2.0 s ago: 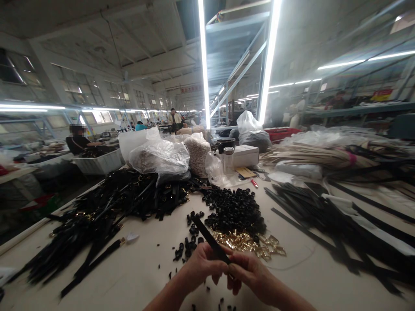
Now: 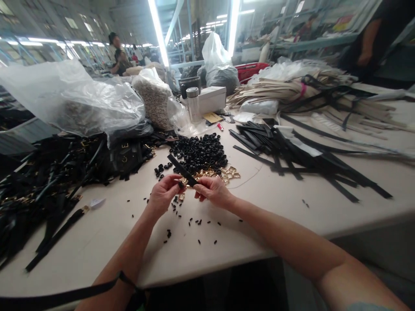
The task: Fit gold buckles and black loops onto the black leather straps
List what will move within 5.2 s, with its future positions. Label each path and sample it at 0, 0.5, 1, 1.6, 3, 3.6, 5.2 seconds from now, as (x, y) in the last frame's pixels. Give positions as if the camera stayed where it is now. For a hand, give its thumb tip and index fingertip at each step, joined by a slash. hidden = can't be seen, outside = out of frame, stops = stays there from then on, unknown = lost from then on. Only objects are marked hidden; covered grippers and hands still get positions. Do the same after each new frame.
black leather strap with gold buckle: (183, 171) (181, 175) (182, 177) (182, 173) (178, 180) (175, 184) (171, 188)
small black loop: (181, 184) (187, 187) (193, 188) (195, 189) (191, 189) (193, 186) hidden
left hand: (183, 185)/(181, 181) (185, 189)/(183, 186) (191, 197)/(191, 191) (191, 191)/(194, 189) (188, 185)/(195, 183) (189, 185)/(195, 183) (185, 193)/(190, 186)

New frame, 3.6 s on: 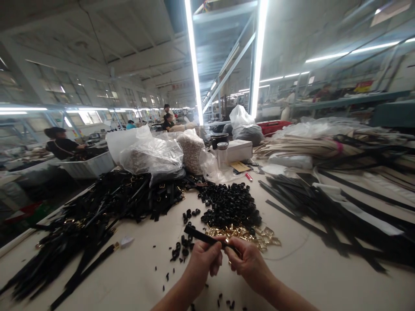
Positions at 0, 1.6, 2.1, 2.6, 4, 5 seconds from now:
black leather strap with gold buckle: (205, 238) (202, 243) (196, 232) (89, 222) hidden hidden
black leather strap: hidden hidden hidden hidden (280, 217) (230, 252)
left hand: (221, 243)/(226, 241) (219, 253)/(222, 244) (208, 240)/(208, 237) (95, 223)/(107, 225) (206, 234)/(202, 221) (216, 239)/(216, 232)

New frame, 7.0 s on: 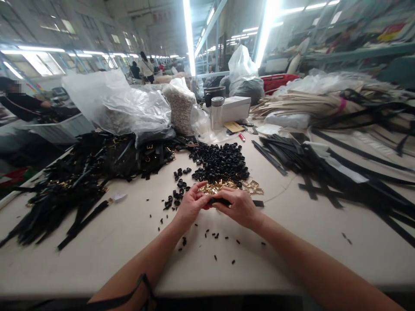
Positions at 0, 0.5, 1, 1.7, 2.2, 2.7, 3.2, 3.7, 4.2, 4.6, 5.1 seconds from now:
black leather strap: (228, 202) (222, 198) (214, 212) (224, 211) (226, 210) (227, 211) (225, 199) (232, 201) (234, 204) (246, 199) (243, 198)
gold buckle: hidden hidden hidden hidden hidden hidden (202, 194) (210, 199) (213, 200) (222, 193) (219, 190)
left hand: (213, 194)/(208, 183) (196, 187)/(196, 178) (193, 186)/(193, 178) (198, 188)/(197, 189) (200, 190)/(200, 190) (201, 192)/(201, 193) (203, 193)/(202, 194) (213, 197)/(208, 199) (215, 202)/(211, 198) (191, 177)/(189, 177) (197, 175)/(194, 177)
right hand: (214, 202)/(212, 198) (222, 201)/(223, 198) (214, 222)/(216, 215) (217, 205)/(216, 216) (217, 209)/(212, 213) (219, 207)/(210, 213) (227, 201)/(218, 195) (214, 202)/(212, 197) (215, 203)/(216, 205) (223, 194)/(224, 196) (223, 193)/(225, 195)

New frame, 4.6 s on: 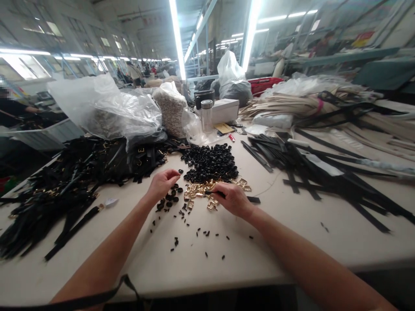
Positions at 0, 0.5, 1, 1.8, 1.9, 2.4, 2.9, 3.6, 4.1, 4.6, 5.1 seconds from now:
black leather strap: (233, 197) (231, 197) (229, 196) (227, 197) (228, 197) (227, 201) (227, 202) (237, 193) (234, 193) (233, 194) (221, 198)
gold buckle: (211, 193) (208, 190) (209, 189) (206, 192) (208, 194) (207, 194) (206, 195) (216, 184) (214, 183) (212, 183) (209, 189)
small black loop: (180, 172) (186, 174) (204, 190) (201, 192) (202, 193) hidden hidden hidden hidden hidden hidden
small black loop: hidden hidden hidden hidden hidden hidden hidden hidden (178, 190) (188, 202) (193, 189)
left hand: (181, 179)/(180, 179) (188, 177)/(184, 179) (202, 193)/(200, 188) (203, 192)/(201, 190) (203, 191)/(200, 190) (209, 195)/(206, 196) (205, 196)/(203, 194) (190, 189)/(188, 178) (177, 188)/(179, 185) (192, 207)/(192, 205) (196, 194)/(193, 188)
right hand: (212, 194)/(213, 196) (213, 192)/(214, 194) (210, 194)/(211, 195) (209, 195)/(210, 197) (209, 195)/(210, 198) (209, 196)/(206, 185) (207, 198)/(208, 201) (216, 183)/(218, 188) (215, 186)/(217, 191) (214, 188)/(215, 192) (212, 195)/(209, 197)

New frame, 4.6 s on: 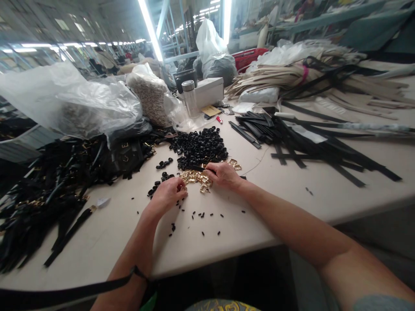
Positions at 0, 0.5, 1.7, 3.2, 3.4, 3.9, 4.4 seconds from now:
black leather strap: (224, 174) (213, 179) (209, 181) (212, 188) (212, 189) (207, 186) (206, 182)
gold buckle: (203, 167) (199, 172) hidden hidden hidden (193, 182) (189, 178)
small black loop: (181, 188) (183, 175) (184, 171) (192, 177) (193, 179) (192, 178) (195, 181)
left hand: (185, 192)/(185, 191) (186, 179)/(183, 174) (183, 176)/(183, 168) (188, 181)/(191, 174) (187, 178)/(191, 177) (189, 177)/(189, 167) (190, 179)/(188, 175)
right hand: (205, 171)/(207, 175) (203, 178)/(201, 181) (198, 180)/(200, 185) (198, 179)/(197, 185) (197, 179)/(199, 185) (195, 180)/(196, 186) (197, 181)/(195, 185)

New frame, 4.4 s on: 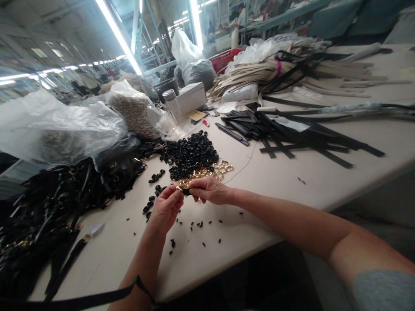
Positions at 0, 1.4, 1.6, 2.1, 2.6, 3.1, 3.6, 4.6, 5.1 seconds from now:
black leather strap: (198, 191) (188, 189) (189, 190) (186, 189) (188, 187) (195, 191) (191, 194) (182, 163) (166, 181)
gold buckle: (180, 189) hidden hidden hidden hidden (191, 196) (191, 193) (191, 186) (186, 191)
left hand: (180, 191)/(179, 186) (188, 192)/(184, 189) (187, 191)/(185, 190) (181, 187)/(178, 188) (187, 189)/(181, 187) (188, 195)/(190, 187) (194, 197)/(191, 198) (195, 191)/(196, 201) (187, 191)/(187, 191)
right hand: (188, 192)/(187, 196) (190, 193)/(196, 198) (191, 193)/(198, 198) (194, 192)/(197, 196) (189, 191)/(197, 194) (192, 196)/(197, 200) (192, 189)/(202, 189) (188, 184)/(190, 190) (188, 196)/(189, 201)

